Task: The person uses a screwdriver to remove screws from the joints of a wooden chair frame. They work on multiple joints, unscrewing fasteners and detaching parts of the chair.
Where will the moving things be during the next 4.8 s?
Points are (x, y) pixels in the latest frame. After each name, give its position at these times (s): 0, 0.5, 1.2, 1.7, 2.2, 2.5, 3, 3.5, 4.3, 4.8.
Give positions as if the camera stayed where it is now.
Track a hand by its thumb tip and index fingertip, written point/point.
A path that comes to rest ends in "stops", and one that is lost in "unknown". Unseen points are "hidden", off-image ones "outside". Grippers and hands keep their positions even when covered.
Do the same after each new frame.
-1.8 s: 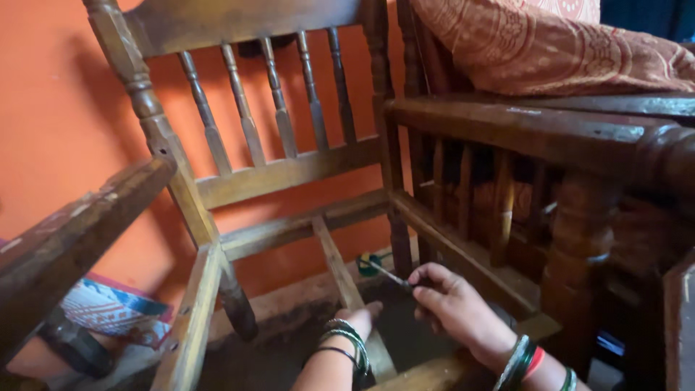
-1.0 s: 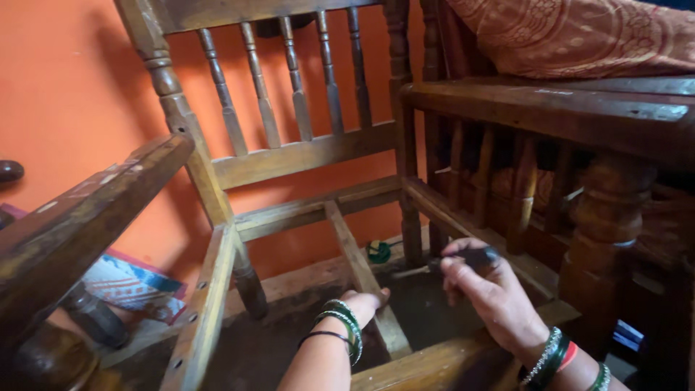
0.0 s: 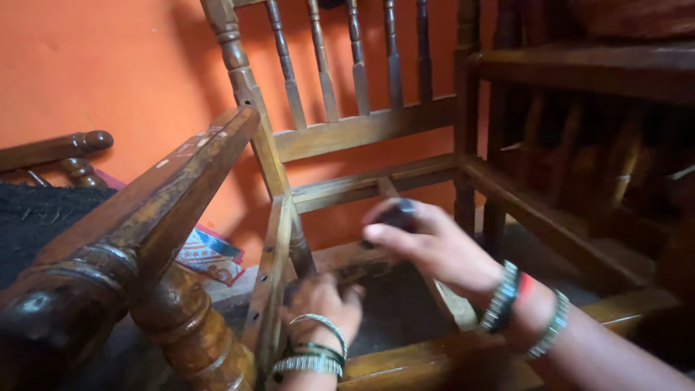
black-handled screwdriver: (382, 227) (256, 267) (252, 272) (255, 275) (254, 280) (242, 286) (247, 296) (249, 290) (243, 293) (240, 290)
left hand: (361, 288)/(329, 273) (394, 306)/(371, 274) (400, 305)/(375, 281) (394, 304)/(371, 280) stops
right hand: (374, 233)/(369, 231) (240, 268)/(254, 264) (239, 279)/(245, 266) (242, 292)/(250, 273) (237, 274)/(250, 260) (235, 282)/(224, 272) (243, 299)/(216, 283) (224, 294)/(228, 275) (219, 303)/(222, 285) (213, 304)/(217, 285)

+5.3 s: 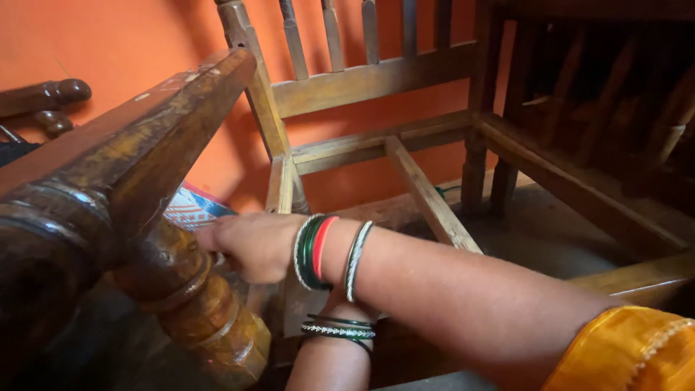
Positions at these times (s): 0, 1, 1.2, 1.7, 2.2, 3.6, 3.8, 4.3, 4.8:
black-handled screwdriver: (230, 258) (252, 262) (239, 257) (249, 239) (239, 169) (279, 213) (299, 188) (285, 181) (276, 206)
right hand: (230, 266)/(211, 251) (220, 250)/(246, 236) (218, 265)/(210, 253) (238, 241)/(233, 225) (226, 149)/(241, 139) (298, 191)/(296, 190) (296, 176)/(301, 171) (305, 170)/(295, 177) (272, 202)/(270, 164)

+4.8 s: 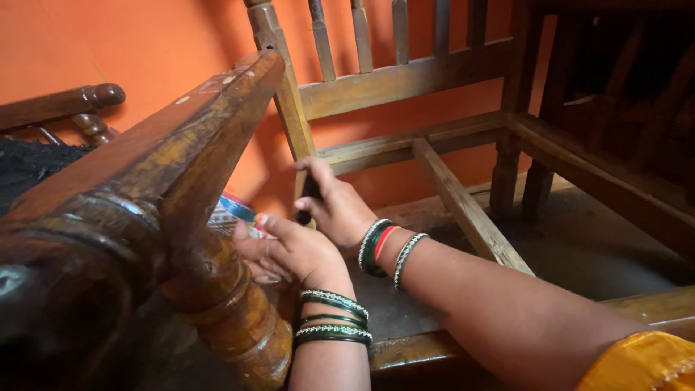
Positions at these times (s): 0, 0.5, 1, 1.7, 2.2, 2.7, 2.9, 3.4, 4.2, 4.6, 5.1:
black-handled screwdriver: (306, 209) (299, 207) (298, 200) (293, 206) (269, 222) (277, 220) (291, 216) (294, 214) (316, 181) (288, 209) (293, 211)
right hand: (301, 204)/(299, 166) (294, 217)/(293, 156) (288, 205)/(295, 156) (286, 216)/(283, 173) (256, 226)/(247, 195) (271, 221)/(268, 211) (281, 227)/(275, 211) (277, 220)/(289, 204) (301, 172)/(314, 164) (280, 224)/(284, 205) (279, 220)/(289, 195)

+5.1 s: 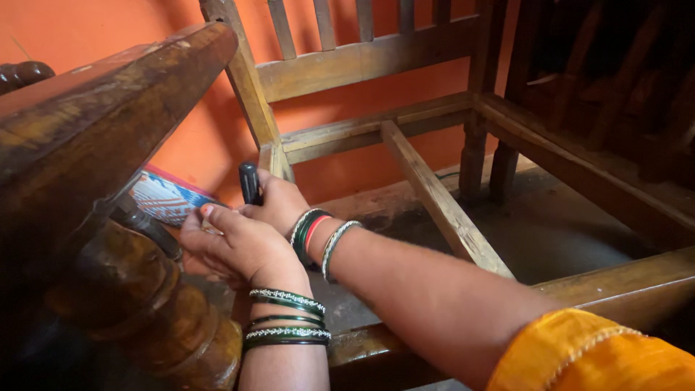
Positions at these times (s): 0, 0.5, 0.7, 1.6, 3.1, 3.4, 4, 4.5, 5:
black-handled screwdriver: (253, 202) (291, 160) (243, 197) (246, 208) (299, 176) (293, 178) (266, 189) (262, 184) (239, 202)
left hand: (206, 207)/(199, 217) (206, 208)/(192, 214) (204, 207)/(194, 216) (200, 216)/(197, 220) (222, 213)/(204, 240) (204, 215)/(204, 237) (187, 235)/(195, 240) (198, 218)/(213, 227) (205, 217)/(216, 228)
right hand: (237, 213)/(248, 185) (275, 159)/(287, 144) (236, 205)/(237, 184) (228, 218)/(235, 198) (294, 176)/(301, 166) (286, 177)/(292, 164) (260, 198)/(262, 182) (256, 192)/(256, 167) (235, 213)/(228, 197)

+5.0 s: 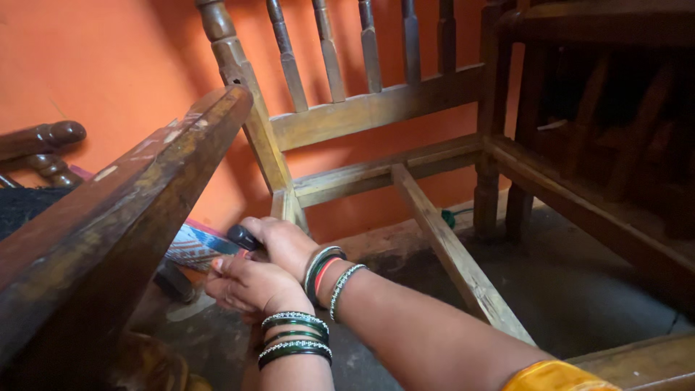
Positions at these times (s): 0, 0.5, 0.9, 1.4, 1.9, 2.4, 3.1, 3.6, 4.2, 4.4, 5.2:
black-handled screwdriver: (252, 244) (252, 246) (269, 233) (285, 217) (289, 218) (306, 206) (269, 237) (284, 211) (310, 197) (308, 216) (331, 197)
left hand: (220, 261)/(230, 270) (215, 256)/(224, 261) (219, 254)/(225, 265) (221, 255)/(227, 265) (226, 254)/(230, 265) (236, 249)/(232, 256) (251, 237)/(239, 251) (240, 243)/(234, 253) (227, 259)/(234, 263) (241, 258)/(246, 263) (346, 218)/(336, 210)
right hand: (248, 255)/(242, 240) (246, 252)/(243, 236) (261, 240)/(264, 223) (273, 218)/(285, 201) (276, 216)/(287, 204) (298, 201)/(307, 192) (258, 242)/(263, 235) (277, 210)/(287, 202) (299, 205)/(307, 192) (295, 219)/(302, 208) (316, 201)/(324, 200)

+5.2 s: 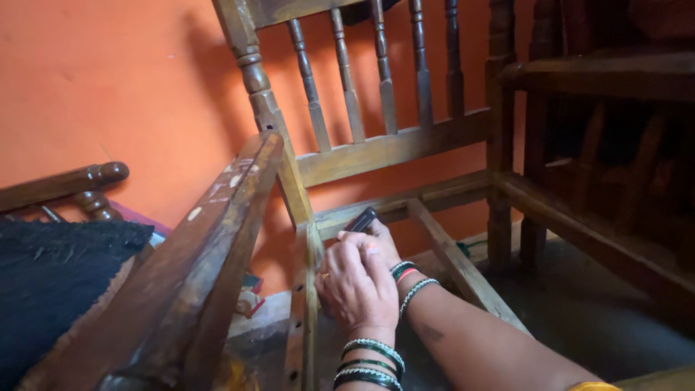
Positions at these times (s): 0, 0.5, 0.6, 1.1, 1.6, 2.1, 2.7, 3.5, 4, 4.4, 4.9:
black-handled screwdriver: (354, 228) (354, 236) (361, 239) (350, 237) (336, 235) (319, 245) (339, 231) (460, 224) (526, 256) (539, 262) (520, 281)
left hand: (374, 247)/(364, 241) (366, 246)/(355, 240) (367, 247)/(355, 238) (363, 249)/(354, 241) (352, 249)/(341, 242) (345, 245)/(334, 239) (328, 248)/(319, 247) (418, 262)/(420, 262) (484, 277)/(487, 271) (514, 275)/(510, 257) (502, 267)/(495, 260)
right hand: (341, 233)/(347, 231) (342, 244)/(342, 247) (342, 248)/(341, 245) (353, 245)/(348, 249) (355, 243)/(354, 234) (352, 243)/(345, 243) (324, 234)/(327, 223) (448, 222)/(446, 215) (524, 234)/(514, 246) (552, 236)/(527, 257) (557, 250)/(535, 261)

